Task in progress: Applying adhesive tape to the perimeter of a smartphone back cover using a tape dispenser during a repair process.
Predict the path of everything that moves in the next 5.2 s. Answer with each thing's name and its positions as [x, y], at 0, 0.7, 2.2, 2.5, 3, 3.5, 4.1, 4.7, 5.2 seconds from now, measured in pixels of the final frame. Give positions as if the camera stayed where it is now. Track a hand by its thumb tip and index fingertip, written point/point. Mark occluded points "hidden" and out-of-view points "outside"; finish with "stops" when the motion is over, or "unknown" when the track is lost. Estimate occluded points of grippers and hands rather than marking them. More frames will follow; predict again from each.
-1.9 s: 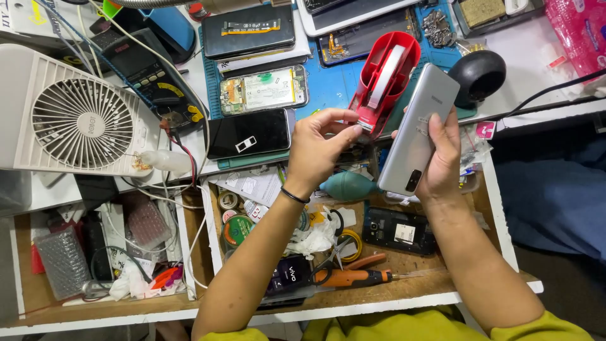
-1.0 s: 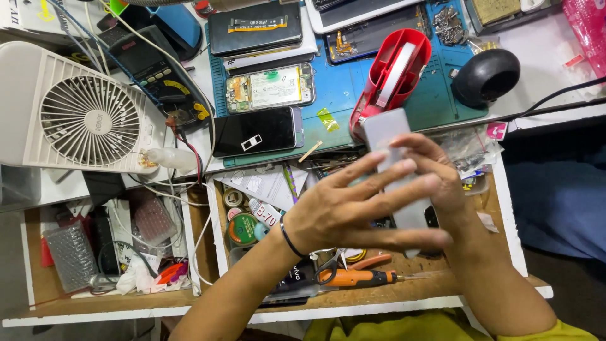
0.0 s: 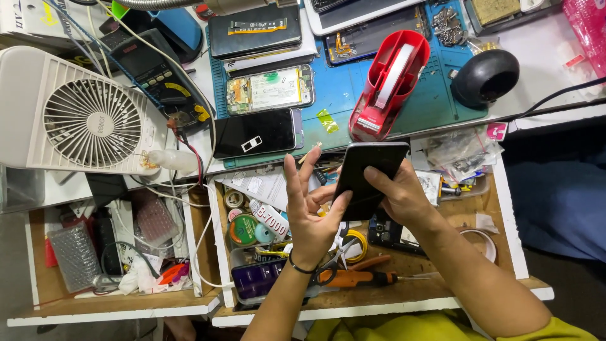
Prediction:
silver Samsung smartphone: [368, 180] [325, 197] [362, 218] [361, 212] [365, 215] [364, 221] [357, 221] [359, 218] [362, 222]
piece of clear tape: [317, 147] [268, 159] [322, 127] [342, 164] [347, 168] [343, 173] [321, 192] [339, 186] [334, 189]
left hand: [349, 193]/[282, 159] [305, 205]/[229, 165] [337, 183]/[273, 118] [322, 194]/[276, 138] [333, 196]/[282, 152] [319, 195]/[276, 154] [304, 190]/[317, 182] [336, 187]/[335, 180] [335, 196]/[333, 195]
right hand: [364, 170]/[357, 158] [327, 233]/[317, 237] [361, 200]/[334, 195] [349, 183]/[338, 175] [349, 182]/[338, 190] [350, 186]/[339, 200] [347, 206]/[350, 216] [344, 196]/[344, 203] [340, 205]/[333, 202]

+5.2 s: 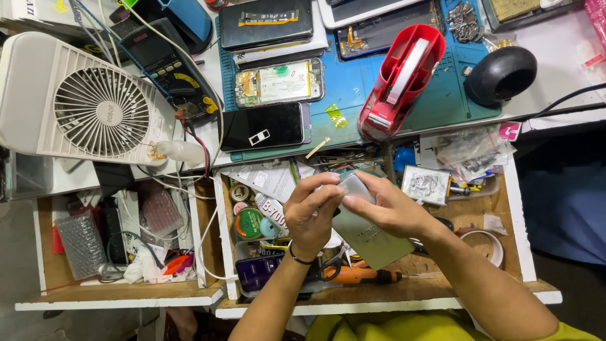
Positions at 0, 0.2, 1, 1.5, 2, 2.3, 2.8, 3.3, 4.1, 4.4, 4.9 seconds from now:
silver Samsung smartphone: [369, 218] [369, 217] [368, 221] [367, 221] [364, 221] [363, 217] [360, 219] [354, 222] [366, 223] [372, 219] [377, 217]
piece of clear tape: [342, 184] [336, 177] [342, 188] [342, 188] [333, 188] [342, 188] [347, 193] [345, 199] [354, 184] hidden hidden
left hand: [343, 191]/[341, 190] [339, 193]/[338, 192] [339, 190]/[338, 191] [340, 190]/[337, 192] [338, 179]/[332, 160] [339, 190]/[339, 184] [341, 193]/[340, 193] [339, 197]/[335, 199] [347, 194]/[356, 183] [349, 129]/[348, 101] [385, 102]/[382, 108]
right hand: [348, 201]/[340, 197] [348, 195]/[340, 193] [343, 208]/[348, 208] [345, 209]/[348, 210] [342, 208]/[344, 210] [347, 206]/[350, 207] [346, 213]/[351, 213] [341, 219]/[348, 217] [345, 207]/[346, 208] [354, 191]/[349, 191] [358, 193]/[353, 195]

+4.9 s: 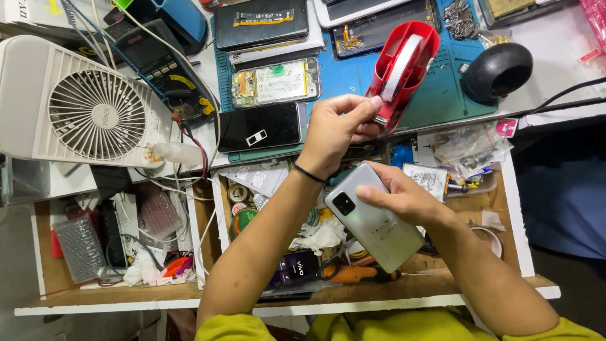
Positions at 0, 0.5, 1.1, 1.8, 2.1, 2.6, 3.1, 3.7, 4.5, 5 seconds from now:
piece of clear tape: hidden hidden [372, 125] [384, 124] [383, 122] [326, 204] [328, 203] [331, 201] [327, 198] [325, 196]
left hand: [381, 102]/[379, 108] [374, 122]/[374, 130] [367, 119]/[366, 109] [380, 128]/[385, 117] [375, 131]/[390, 123] [331, 214]/[299, 134] [332, 210]/[315, 148] [333, 207]/[324, 153] [302, 192]/[338, 164] [319, 200]/[320, 189]

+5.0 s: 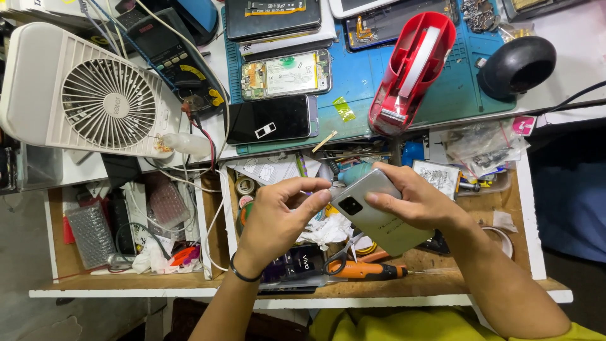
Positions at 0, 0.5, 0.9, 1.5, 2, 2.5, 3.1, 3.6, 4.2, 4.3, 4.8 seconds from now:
left hand: [329, 194]/[330, 182] [336, 190]/[337, 191] [333, 191]/[333, 191] [340, 185]/[339, 190] [340, 185]/[338, 189] [341, 187]/[338, 190] [341, 195]/[317, 135] [342, 187]/[297, 126] [359, 212]/[375, 220] [358, 213]/[376, 217] [352, 215]/[361, 211]
right hand: [364, 196]/[365, 199] [365, 192]/[366, 194] [368, 183]/[365, 183] [365, 190]/[363, 192] [364, 191]/[362, 192] [363, 192]/[361, 192] [364, 190]/[364, 192] [362, 193]/[363, 194] [373, 186]/[371, 186] [371, 191]/[369, 190] [376, 196]/[374, 198]

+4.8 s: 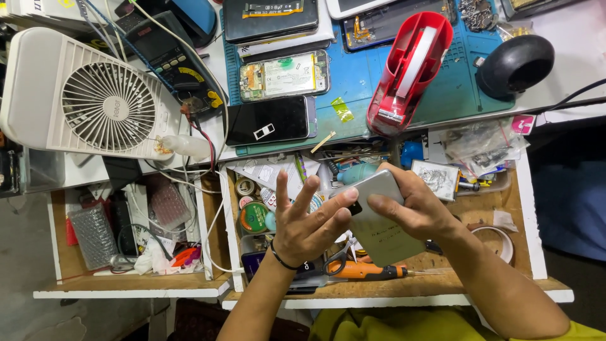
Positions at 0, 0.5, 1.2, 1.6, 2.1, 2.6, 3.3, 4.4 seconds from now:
silver Samsung smartphone: [381, 217] [380, 213] [375, 184] [350, 217] [365, 225] [364, 223] [365, 224] [448, 92]
piece of clear tape: hidden hidden hidden hidden hidden [390, 113] [373, 130] [400, 114]
left hand: [349, 215]/[357, 211] [344, 209]/[332, 185] [342, 220]/[302, 178] [354, 192]/[307, 137] [401, 100]/[396, 109] [392, 110]/[390, 117] [365, 131]/[365, 124] [398, 121]/[397, 107]
right hand: [374, 196]/[372, 198] [370, 193]/[370, 194] [411, 177]/[394, 160] [353, 225]/[334, 196] [364, 231]/[352, 223] [365, 224]/[355, 219] [365, 226]/[351, 219] [453, 86]/[435, 58]

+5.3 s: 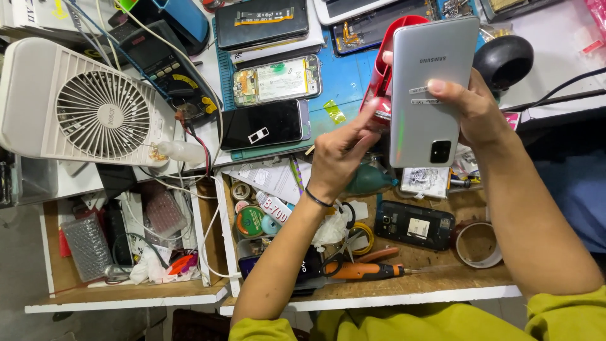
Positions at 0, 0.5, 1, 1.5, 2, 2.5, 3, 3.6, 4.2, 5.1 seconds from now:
silver Samsung smartphone: [431, 92] [369, 194] [372, 206] [375, 213] [369, 206] [369, 207] [373, 212] stops
piece of clear tape: [379, 110] [323, 136] [338, 168] [344, 178] [337, 180] [338, 179] [336, 180] [333, 183] [337, 189] [328, 182]
left hand: [376, 137]/[370, 105] [332, 176]/[267, 131] [320, 193]/[272, 144] [335, 190]/[309, 148] [333, 193]/[319, 153] [324, 198]/[267, 175] [338, 201]/[334, 183] [316, 186]/[316, 186] [337, 195]/[336, 195] [323, 183]/[328, 185]
right hand: [432, 84]/[410, 58] [368, 195]/[353, 165] [357, 186]/[353, 163] [353, 187]/[342, 173] [344, 192]/[344, 189] [347, 193]/[346, 193] [349, 193]/[350, 194] [347, 197]/[341, 166] [348, 203]/[364, 134] [350, 202]/[363, 135]

